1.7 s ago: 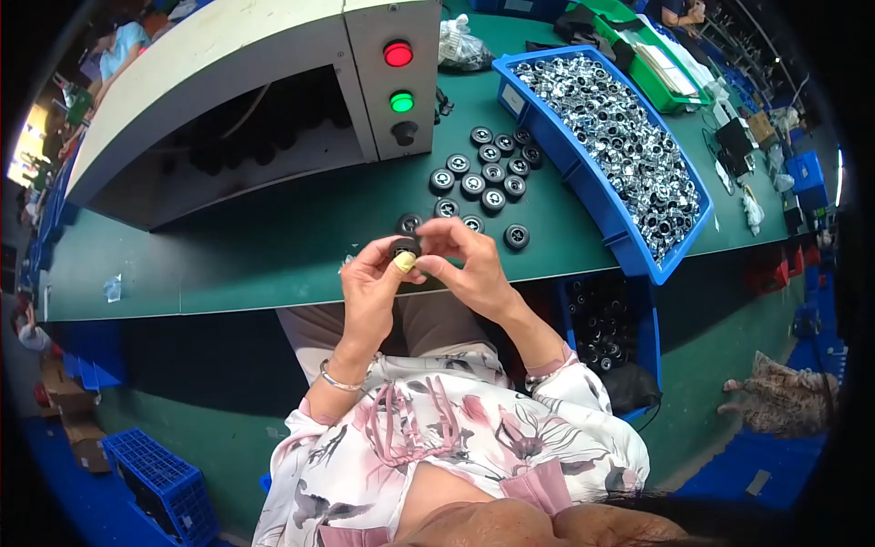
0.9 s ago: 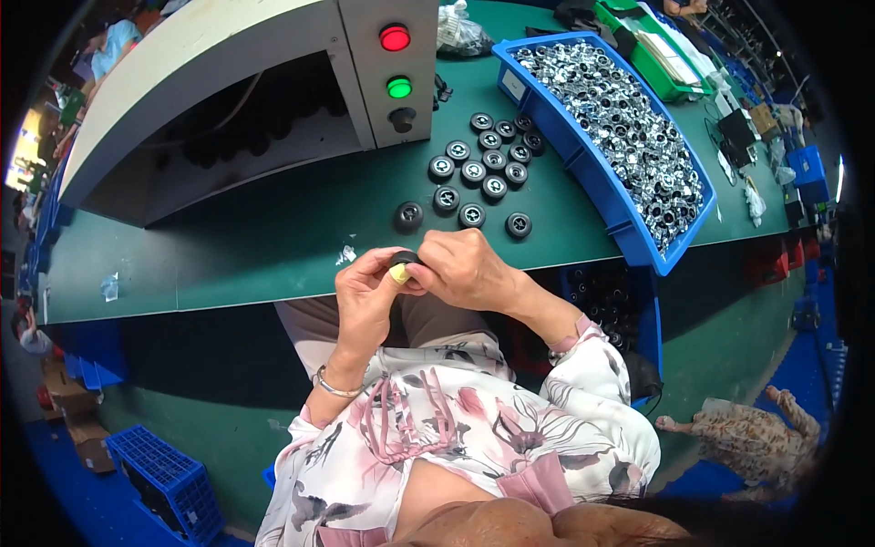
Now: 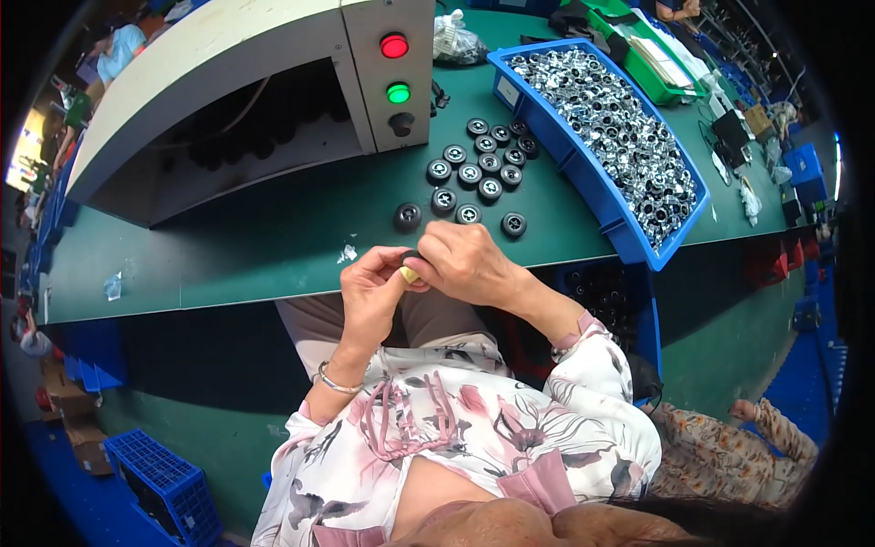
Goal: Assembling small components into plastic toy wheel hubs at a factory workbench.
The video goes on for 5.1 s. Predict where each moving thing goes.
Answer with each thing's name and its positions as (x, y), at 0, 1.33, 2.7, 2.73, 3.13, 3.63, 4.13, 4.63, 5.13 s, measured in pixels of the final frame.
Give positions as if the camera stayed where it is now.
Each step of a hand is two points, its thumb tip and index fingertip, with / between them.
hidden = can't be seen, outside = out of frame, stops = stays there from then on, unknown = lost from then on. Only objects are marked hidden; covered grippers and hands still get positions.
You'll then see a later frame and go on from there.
black toy wheel: (412, 258) (439, 291) (471, 313) (471, 312) (466, 315) (468, 316) (462, 312) (459, 301) (464, 304)
left hand: (413, 262)/(413, 250) (433, 293)/(433, 285) (465, 308)/(470, 312) (466, 308)/(471, 311) (462, 309)/(465, 307) (462, 318)/(473, 305) (453, 315)/(460, 299) (450, 308)/(464, 289) (459, 318)/(462, 287)
right hand: (408, 259)/(437, 253) (444, 312)/(459, 305) (468, 331)/(474, 297) (468, 329)/(474, 296) (465, 326)/(469, 297) (463, 336)/(466, 299) (457, 332)/(462, 293) (459, 316)/(471, 291) (467, 322)/(479, 312)

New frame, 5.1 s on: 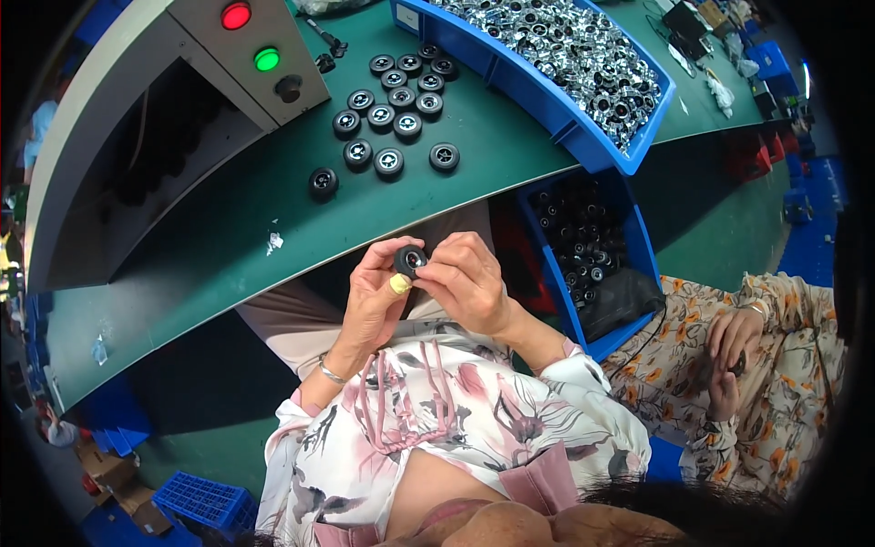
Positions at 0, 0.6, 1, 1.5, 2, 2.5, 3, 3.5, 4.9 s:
black toy wheel: (410, 261) (414, 274) (426, 274) (420, 285) (438, 287) (447, 281) (439, 281) (473, 256) (615, 260)
chrome hub insert: (413, 260) (419, 272) (426, 273) (420, 285) (437, 286) (443, 280) hidden hidden (615, 260)
left hand: (408, 279)/(406, 241) (415, 291)/(412, 253) (414, 290)/(421, 250) (404, 286)/(424, 262) (419, 281)/(439, 270) (437, 282)/(449, 271) (428, 282)/(444, 270) (471, 257)/(483, 248) (581, 265)/(600, 253)
right hand: (421, 279)/(426, 267) (427, 285)/(436, 275) (427, 291)/(422, 251) (408, 316)/(420, 278) (430, 307)/(443, 276) (437, 305)/(447, 274) (437, 298)/(444, 268) (474, 270)/(489, 242) (628, 284)/(612, 238)

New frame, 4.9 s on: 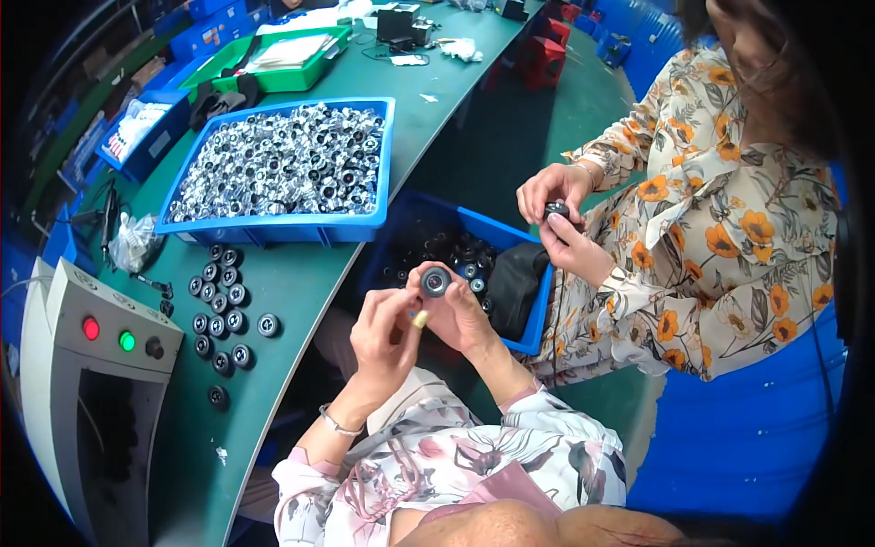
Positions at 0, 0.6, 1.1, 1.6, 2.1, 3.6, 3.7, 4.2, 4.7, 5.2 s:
black toy wheel: (435, 282) (431, 271) (434, 263) (430, 281) (421, 288) (331, 387) (330, 387) (334, 393) (344, 383) (334, 383)
chrome hub insert: (435, 282) (430, 272) (430, 276) (430, 280) (422, 288) (332, 387) (331, 387) (337, 385) (344, 382) hidden
left hand: (414, 311)/(413, 292) (424, 288)/(432, 269) (415, 270)/(417, 262) (415, 274)/(431, 273) (405, 283)/(425, 275) (326, 392)/(331, 383) (326, 392)/(331, 383) (329, 394)/(327, 391) (334, 388)/(343, 378) (338, 391)/(336, 379)
right hand: (458, 289)/(422, 268) (454, 270)/(419, 267) (426, 274)/(433, 250) (421, 295)/(427, 268) (411, 299)/(420, 274) (332, 380)/(332, 381) (334, 382)/(335, 382) (341, 401)/(330, 384) (350, 396)/(335, 377) (345, 393)/(328, 376)

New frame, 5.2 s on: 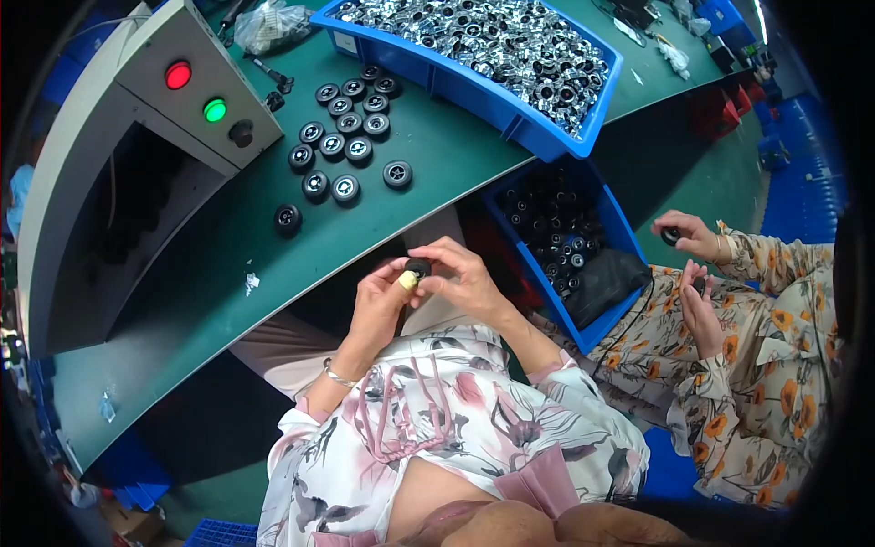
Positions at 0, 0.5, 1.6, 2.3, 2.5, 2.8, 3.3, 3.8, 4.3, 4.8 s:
black toy wheel: (417, 269) (414, 270) (441, 268) (434, 267) (446, 264) (470, 261) (507, 262) (515, 263) (515, 253) (511, 255)
chrome hub insert: hidden hidden hidden (435, 267) (446, 264) (470, 260) (507, 262) (515, 263) (510, 261) (505, 258)
left hand: (416, 279)/(419, 266) (419, 278)/(417, 265) (437, 270)/(438, 257) (419, 261)/(437, 262) (428, 254)/(448, 259) (451, 244)/(474, 254) (490, 248)/(506, 262) (502, 255)/(517, 262) (501, 246)/(517, 250) (513, 268)/(511, 240)
right hand: (422, 286)/(416, 259) (420, 267)/(421, 260) (439, 277)/(439, 249) (433, 280)/(439, 253) (441, 274)/(450, 247) (465, 272)/(477, 246) (492, 271)/(513, 249) (502, 267)/(522, 248) (505, 267)/(532, 247) (507, 265)/(526, 244)

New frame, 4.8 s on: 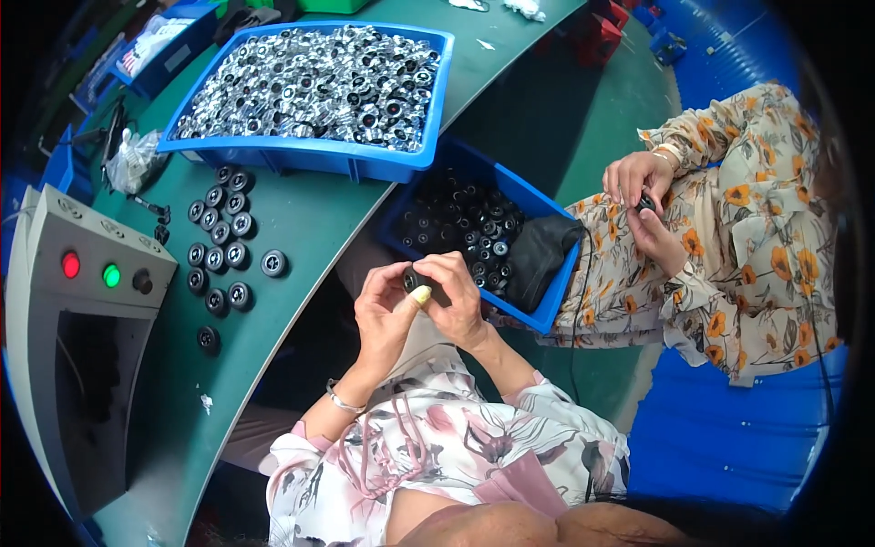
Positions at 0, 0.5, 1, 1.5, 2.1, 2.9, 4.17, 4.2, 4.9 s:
black toy wheel: (416, 282) (406, 289) (409, 292) (386, 297) (341, 327) (348, 333) (358, 336) (360, 336) (358, 318)
chrome hub insert: (411, 288) (404, 288) (409, 292) (385, 297) (369, 314) (349, 333) (358, 336) (360, 336) hidden
left hand: (424, 293)/(411, 267) (408, 294)/(404, 277) (398, 290)/(403, 291) (376, 296)/(383, 297) (342, 333)/(339, 323) (340, 337)/(345, 328) (353, 341)/(353, 326) (353, 340)/(354, 325) (347, 322)/(352, 313)
right hand: (420, 292)/(421, 266) (407, 297)/(412, 273) (403, 301)/(408, 275) (386, 310)/(380, 282) (350, 329)/(341, 318) (348, 320)/(347, 323) (357, 325)/(362, 331) (357, 325)/(362, 331) (359, 310)/(357, 316)

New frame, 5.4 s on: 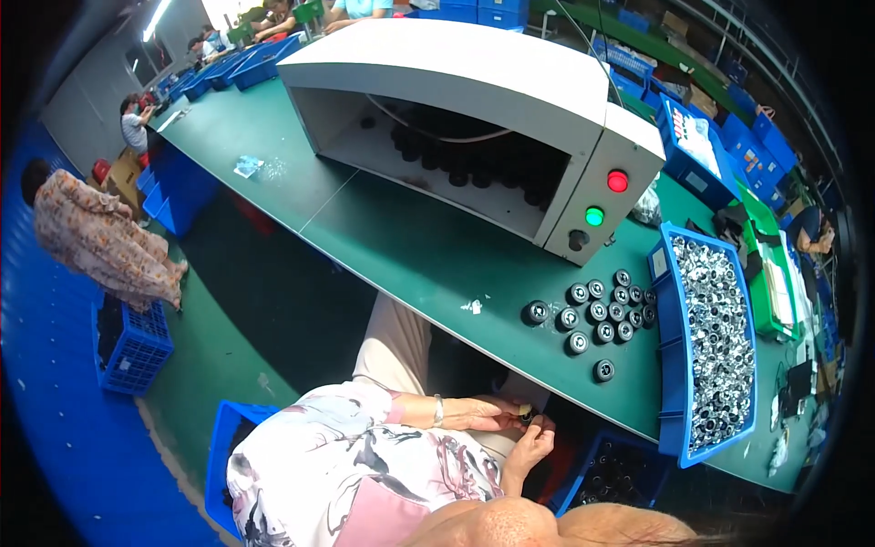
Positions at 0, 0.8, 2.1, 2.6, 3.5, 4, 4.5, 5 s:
black toy wheel: (529, 416) (532, 410) (514, 402) (501, 410) (496, 414) (493, 401) (495, 402) (499, 388)
chrome hub insert: hidden hidden hidden hidden hidden (504, 401) (559, 384) (568, 359)
left hand: (525, 407)/(530, 407) (532, 404)/(542, 401) (513, 403)/(518, 398) (500, 408)/(503, 403) (489, 412)/(498, 402) (494, 402)/(502, 395) (503, 401)/(509, 400) (499, 384)/(508, 382)
right hand: (539, 417)/(534, 414) (545, 410)/(534, 411) (525, 405)/(528, 409) (510, 412)/(511, 415) (503, 421)/(505, 419) (512, 411)/(508, 415) (565, 389)/(564, 381) (497, 404)/(512, 387)

